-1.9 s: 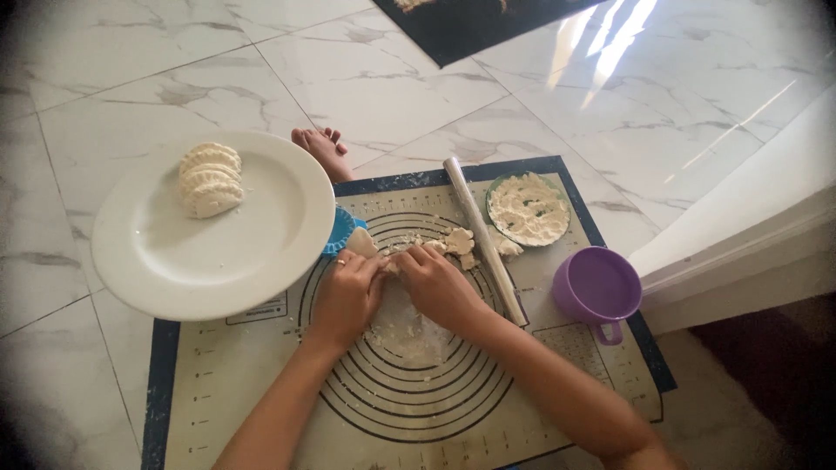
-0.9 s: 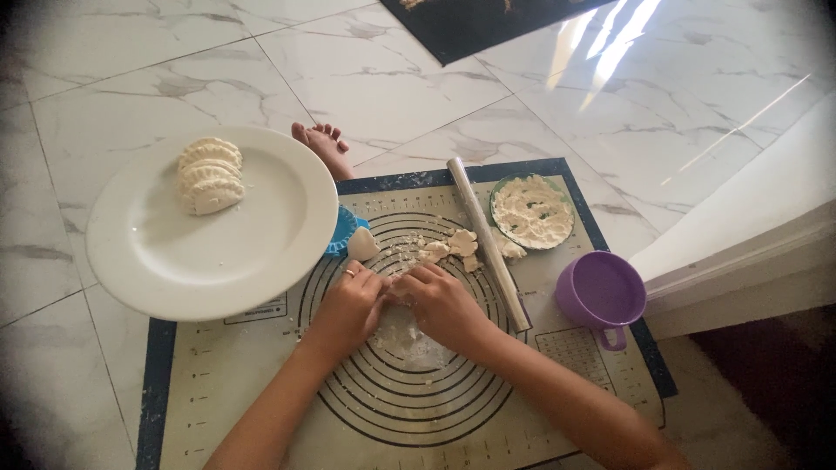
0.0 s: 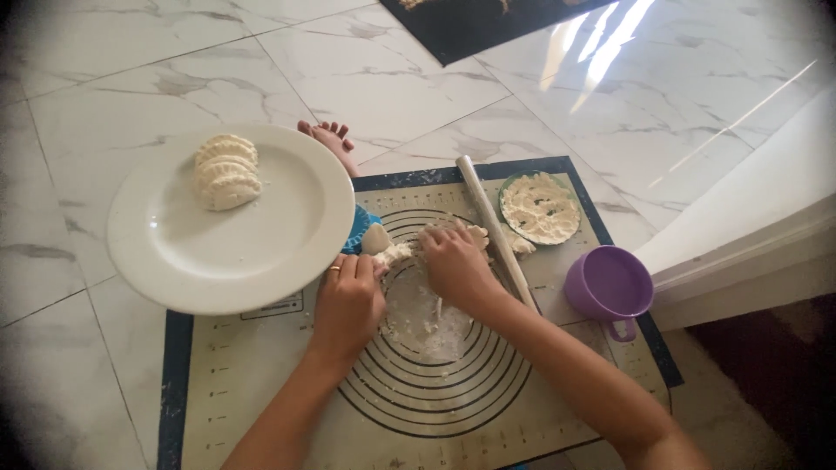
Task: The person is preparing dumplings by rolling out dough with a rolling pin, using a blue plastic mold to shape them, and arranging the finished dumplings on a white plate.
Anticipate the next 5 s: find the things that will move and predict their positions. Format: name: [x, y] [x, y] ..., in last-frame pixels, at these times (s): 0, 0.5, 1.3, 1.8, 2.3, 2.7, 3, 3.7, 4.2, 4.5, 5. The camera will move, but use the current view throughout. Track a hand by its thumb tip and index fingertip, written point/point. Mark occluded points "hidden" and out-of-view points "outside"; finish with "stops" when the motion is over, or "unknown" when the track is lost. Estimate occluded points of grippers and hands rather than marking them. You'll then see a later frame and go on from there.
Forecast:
kneaded piece of dough: [395, 253] [396, 255] [404, 250] [400, 253] [402, 255] [402, 252] [405, 254] [418, 284] stops
left hand: [382, 268]/[371, 268] [385, 269]/[374, 268] [385, 262]/[377, 261] [380, 261]/[375, 262] [387, 258]/[377, 258] [388, 255]/[376, 252] [388, 256]/[379, 254] [403, 295]/[404, 286] [394, 293]/[397, 280] stops
right hand: [429, 259]/[419, 237] [435, 318]/[411, 302] [408, 361]/[392, 321] [401, 357]/[382, 307] [456, 404]/[419, 373] [441, 333]/[440, 287] [424, 328]/[461, 273] [431, 303]/[414, 280] [421, 297]/[412, 277] stops

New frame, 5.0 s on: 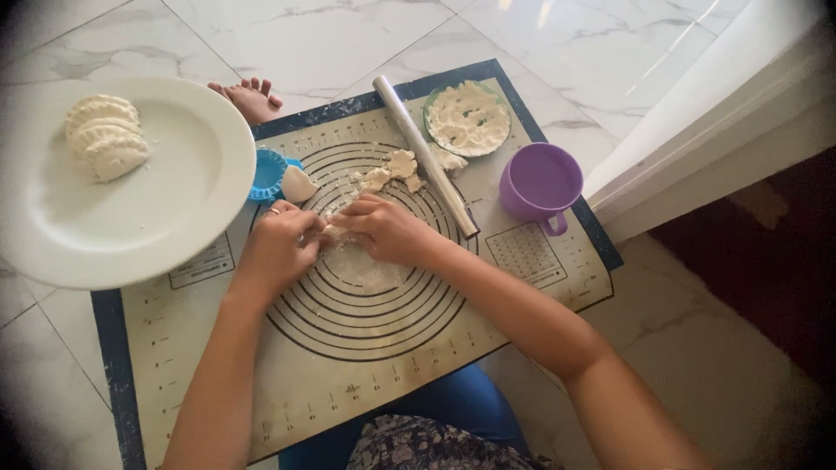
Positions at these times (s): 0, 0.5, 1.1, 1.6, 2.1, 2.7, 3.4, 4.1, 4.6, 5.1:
kneaded piece of dough: [333, 228] [333, 228] [327, 229] [329, 226] [316, 218] [320, 223] [321, 216] [321, 271] [307, 208] [324, 225]
left hand: [318, 240]/[321, 233] [321, 240]/[321, 236] [317, 236]/[316, 238] [317, 236]/[316, 236] [311, 226]/[306, 227] [306, 244]/[306, 236] [307, 224]/[307, 224] [301, 279]/[302, 279] [294, 221]/[295, 218] [307, 223]/[311, 212]
right hand: [341, 236]/[331, 222] [341, 235]/[331, 219] [337, 228]/[325, 217] [341, 227]/[327, 219] [325, 215]/[319, 211] [328, 222]/[321, 216] [334, 219]/[328, 216] [327, 267]/[318, 269] [312, 209]/[301, 202] [350, 233]/[325, 217]

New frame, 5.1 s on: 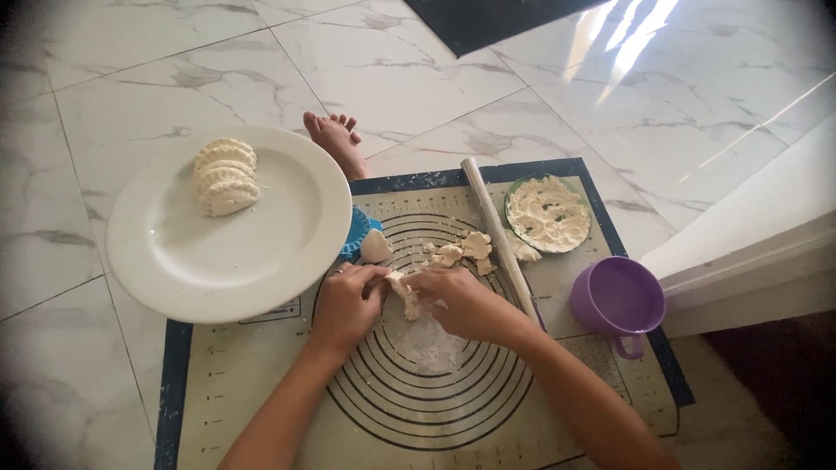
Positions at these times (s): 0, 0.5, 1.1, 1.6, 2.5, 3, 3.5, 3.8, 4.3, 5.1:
kneaded piece of dough: [404, 294] [404, 290] [405, 289] [406, 289] [404, 280] [406, 276] [406, 273] [404, 274] [410, 285] [401, 278]
left hand: [384, 285]/[389, 275] [416, 326]/[392, 258] [394, 314]/[400, 267] [400, 314]/[406, 262] [391, 294]/[395, 279] [395, 281]/[396, 277] [394, 277]/[396, 278] [391, 285]/[397, 282] [400, 297]/[392, 288] [393, 290]/[391, 274]
right hand: [432, 311]/[409, 289] [422, 308]/[411, 263] [406, 310]/[401, 265] [409, 313]/[409, 273] [412, 289]/[406, 269] [415, 276]/[406, 265] [419, 272]/[410, 263] [424, 280]/[413, 266] [424, 307]/[411, 265] [414, 293]/[399, 264]

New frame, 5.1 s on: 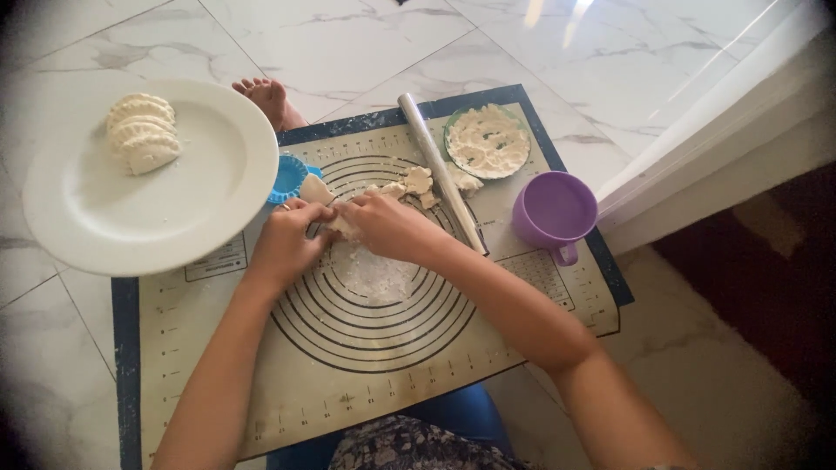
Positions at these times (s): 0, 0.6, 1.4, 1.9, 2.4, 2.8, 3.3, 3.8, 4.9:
kneaded piece of dough: [342, 223] [338, 225] [337, 223] [335, 217] [346, 243] [344, 249] [337, 245] [313, 239] [313, 226]
left hand: [336, 236]/[331, 220] [331, 233]/[331, 219] [338, 222]/[329, 225] [332, 226]/[326, 225] [332, 265]/[332, 244] [327, 262]/[334, 243] [321, 269]/[323, 201] [270, 242]/[280, 194] [274, 239]/[283, 207]
right hand: [358, 237]/[339, 209] [349, 233]/[338, 212] [350, 222]/[340, 216] [350, 218]/[339, 212] [368, 247]/[341, 229] [354, 260]/[332, 230] [345, 247]/[329, 232] [316, 236]/[313, 229] [324, 234]/[318, 221]

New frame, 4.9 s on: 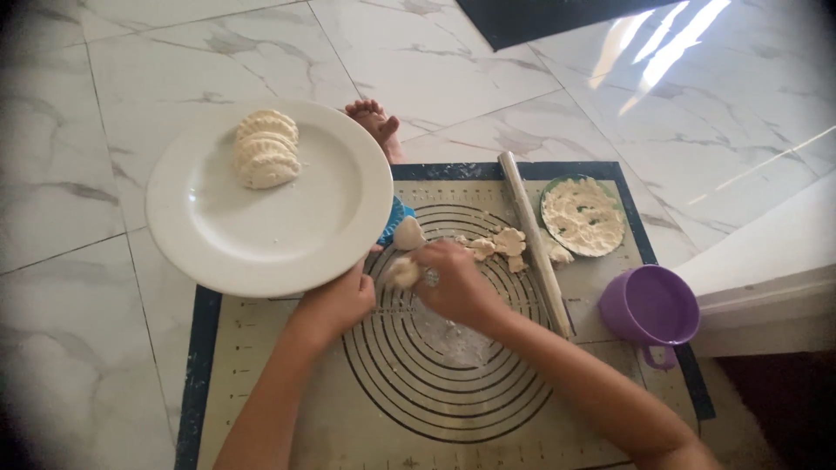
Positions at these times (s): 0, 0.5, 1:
kneaded piece of dough: [402, 273] [391, 287] [391, 292]
right hand: [412, 283]/[409, 268] [397, 295]/[396, 287] [398, 298]/[388, 287]

